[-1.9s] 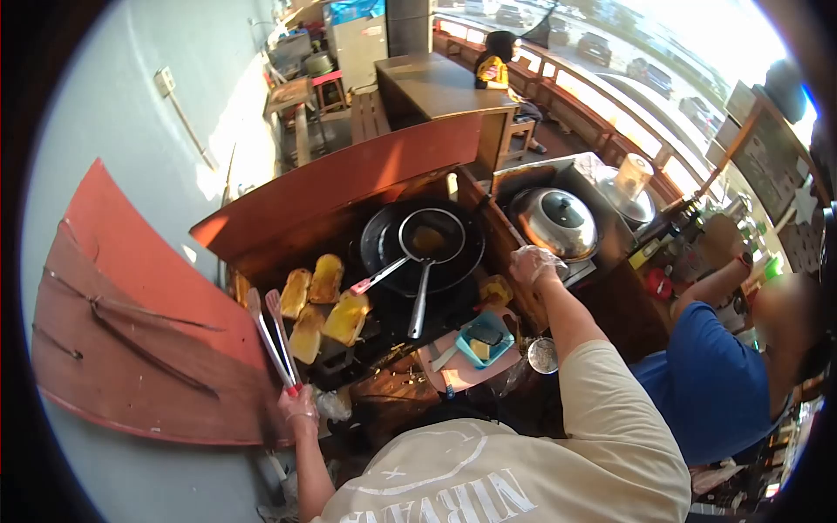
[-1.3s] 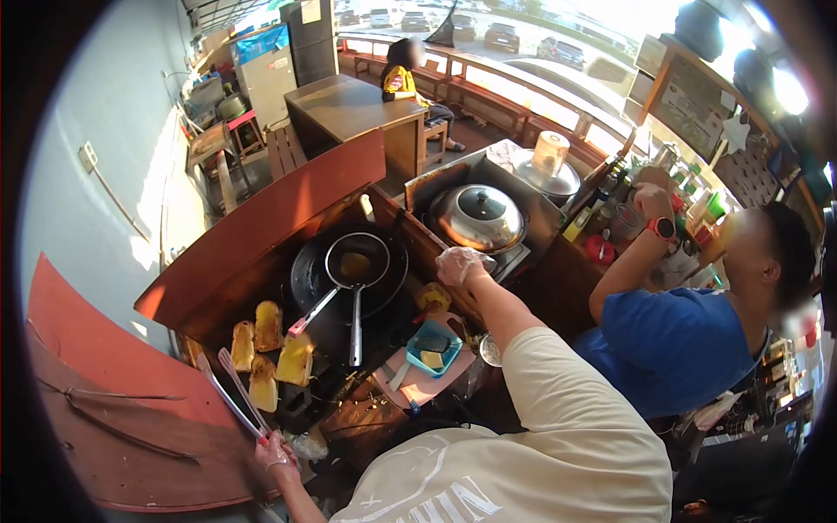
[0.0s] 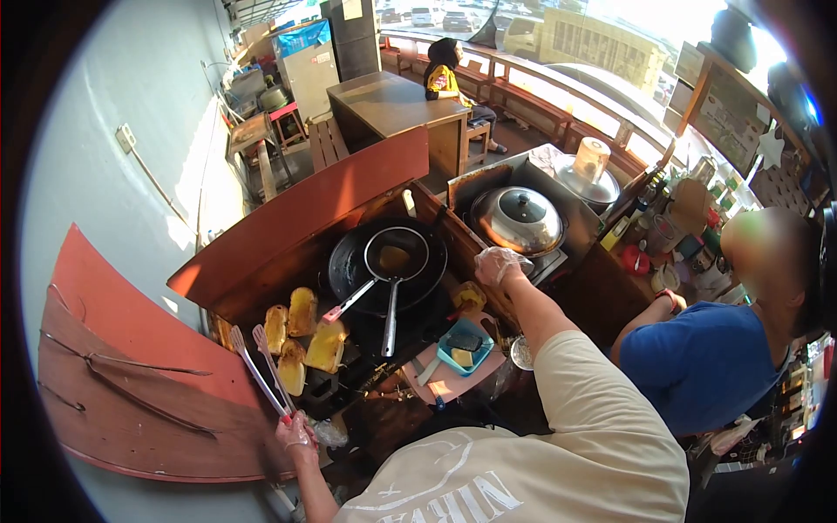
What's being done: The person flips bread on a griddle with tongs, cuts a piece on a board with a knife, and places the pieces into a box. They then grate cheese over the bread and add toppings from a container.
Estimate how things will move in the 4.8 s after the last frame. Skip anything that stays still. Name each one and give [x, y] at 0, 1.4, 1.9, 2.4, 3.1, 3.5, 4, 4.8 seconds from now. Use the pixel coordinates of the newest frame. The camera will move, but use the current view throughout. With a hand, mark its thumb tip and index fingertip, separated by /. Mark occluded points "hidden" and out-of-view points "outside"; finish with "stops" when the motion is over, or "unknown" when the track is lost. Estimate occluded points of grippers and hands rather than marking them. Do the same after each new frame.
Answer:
metal tongs with red grip: [265, 377] [262, 355] [259, 356] [267, 358] [261, 353] [266, 352] [271, 348] [274, 339]
left hand: [299, 412]/[297, 415] [296, 394]/[287, 386] [294, 392]/[285, 385] [299, 398]/[294, 391] [296, 393]/[292, 389] [299, 391]/[295, 388] [305, 389]/[301, 386] [309, 379]/[304, 376]
right hand: [482, 268]/[486, 265] [493, 367]/[519, 281] [473, 363]/[461, 287] [560, 227]/[555, 220] [496, 268]/[495, 258] [499, 264]/[494, 252] [497, 265]/[494, 251] [516, 494]/[472, 500]

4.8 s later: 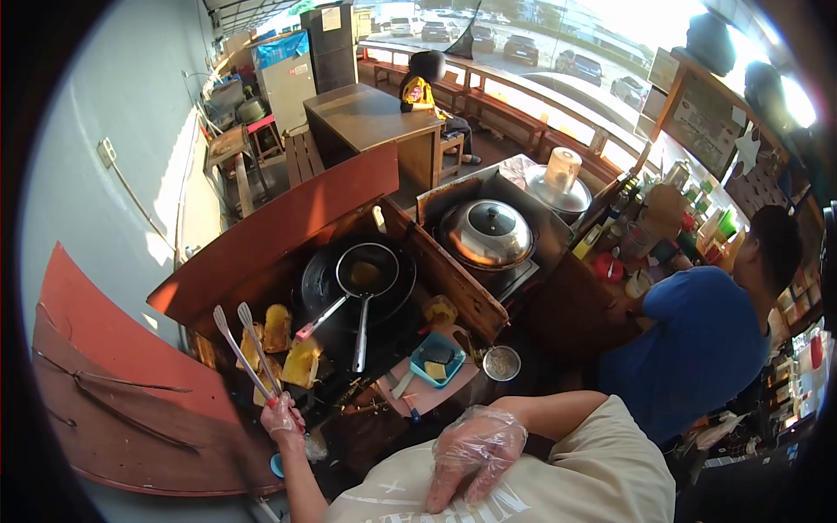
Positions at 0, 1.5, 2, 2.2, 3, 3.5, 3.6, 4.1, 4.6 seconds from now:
metal tongs with red grip: [250, 356] [246, 367] [245, 371] [242, 374] [237, 383] [248, 414] [246, 406] [236, 378] [262, 380]
left hand: [285, 395]/[280, 391] [283, 404]/[280, 406] [279, 407]/[277, 406] [277, 412]/[275, 409] [268, 417]/[270, 424] [253, 441]/[269, 455] [250, 431]/[264, 446] [238, 405]/[238, 418] [254, 403]/[254, 407]
right hand: [478, 503]/[437, 510] [411, 449]/[408, 457] [464, 268]/[469, 257] [461, 282]/[462, 266] stops

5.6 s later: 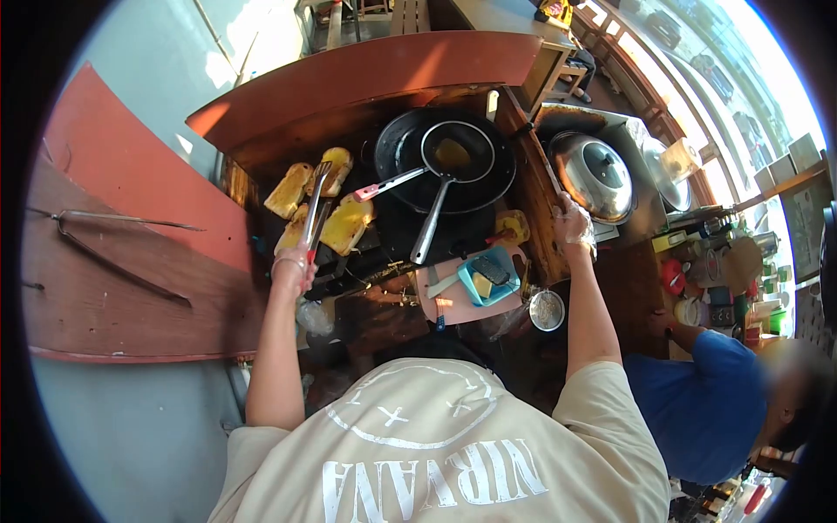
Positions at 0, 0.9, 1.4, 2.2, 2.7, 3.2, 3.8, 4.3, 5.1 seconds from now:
metal tongs with red grip: [314, 216] [300, 197] [285, 220] [266, 251] [256, 212] [252, 255] [242, 278] [265, 277] [268, 254]
browned toast slice: [289, 190] [289, 190] [289, 190] [289, 190] [271, 173] [285, 196] stops
left hand: [304, 234]/[311, 257] [277, 234]/[266, 218] [258, 255]/[251, 237] [256, 285]/[266, 295] [250, 257]/[242, 255] [239, 303]/[227, 286] [239, 327]/[222, 312] [303, 336]/[297, 324] [314, 318]/[304, 306]

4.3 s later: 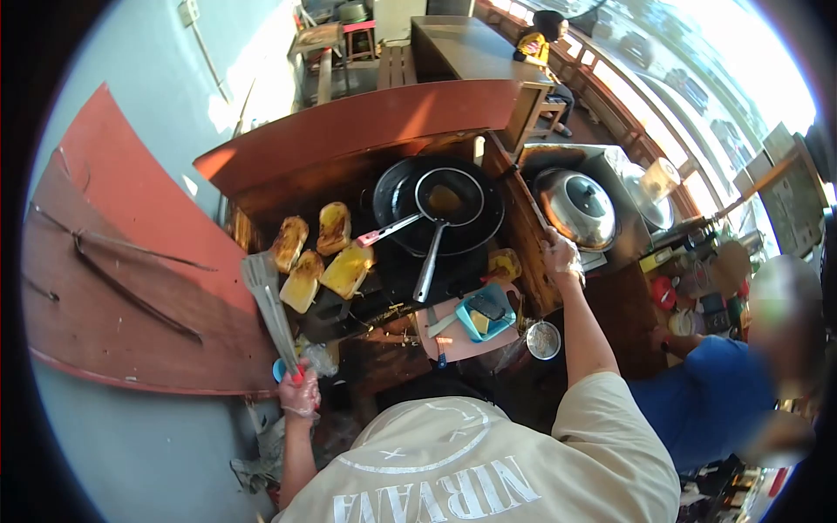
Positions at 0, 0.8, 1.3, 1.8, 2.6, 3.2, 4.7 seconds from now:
metal tongs with red grip: [275, 318] [278, 295] [290, 290] [292, 295] [300, 287] [272, 313] [273, 295]
left hand: [312, 374]/[306, 363] [323, 356]/[313, 345] [333, 350]/[323, 336] [323, 362]/[317, 348] [340, 351]/[326, 337] [290, 367]/[282, 365] [268, 326]/[271, 338]

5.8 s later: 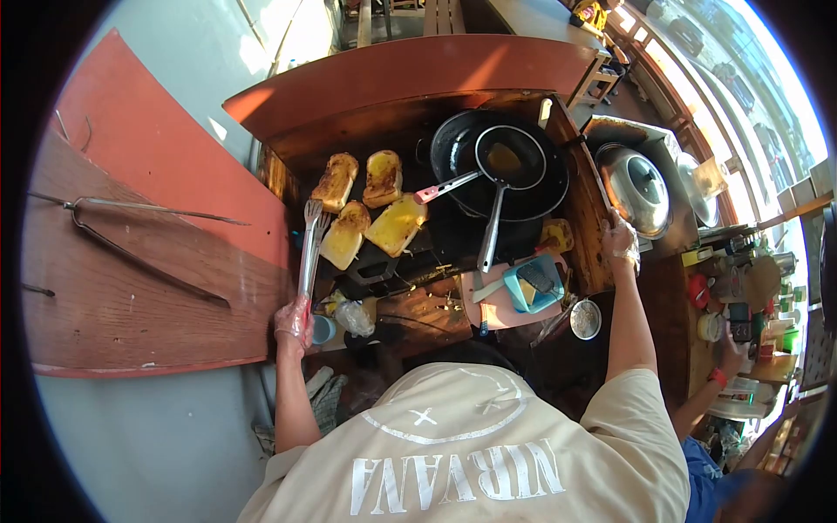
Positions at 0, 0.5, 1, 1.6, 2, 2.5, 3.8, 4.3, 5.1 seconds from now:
metal tongs with red grip: [310, 255] [310, 246] [321, 210] [410, 340] [336, 409] [336, 333] [325, 282] [339, 241] [309, 274]
browned toast slice: [335, 182] [335, 181] [333, 169] [435, 314] stops
pale buttered toast slice: [345, 235] [345, 235] [345, 235] [345, 235] [345, 235] [345, 235] [345, 235] [356, 196] [341, 203]
left hand: [302, 296]/[305, 306] [302, 273]/[304, 286] [309, 247]/[315, 257] [384, 371]/[378, 378] [370, 446]/[371, 443] [352, 385]/[348, 389] [311, 323]/[314, 344] [324, 269]/[334, 284] [297, 332]/[284, 309]

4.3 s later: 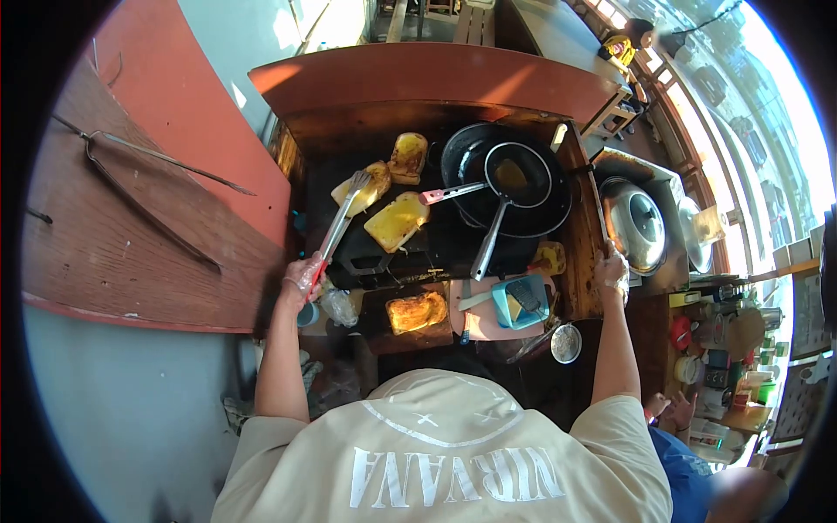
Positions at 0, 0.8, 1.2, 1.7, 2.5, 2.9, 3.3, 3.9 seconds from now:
metal tongs with red grip: [339, 228] [300, 251] [385, 195] [392, 187] [352, 264] [362, 220] [329, 235] [332, 211]
toast slice with yellow centre: [407, 158] [407, 158] [411, 160] [391, 156] stops
pale buttered toast slice: [362, 187] [345, 190] stops
wide yellow buttered toast slice: [396, 221] [396, 221] [396, 221] [396, 221] [396, 221] [398, 192] [392, 209] [390, 212]
left hand: [319, 253]/[327, 269] [283, 310]/[274, 285] [377, 238]/[372, 242] [391, 224]/[383, 228] [336, 293]/[335, 309] [338, 265]/[328, 250] [297, 281]/[301, 259] [256, 323]/[238, 294]

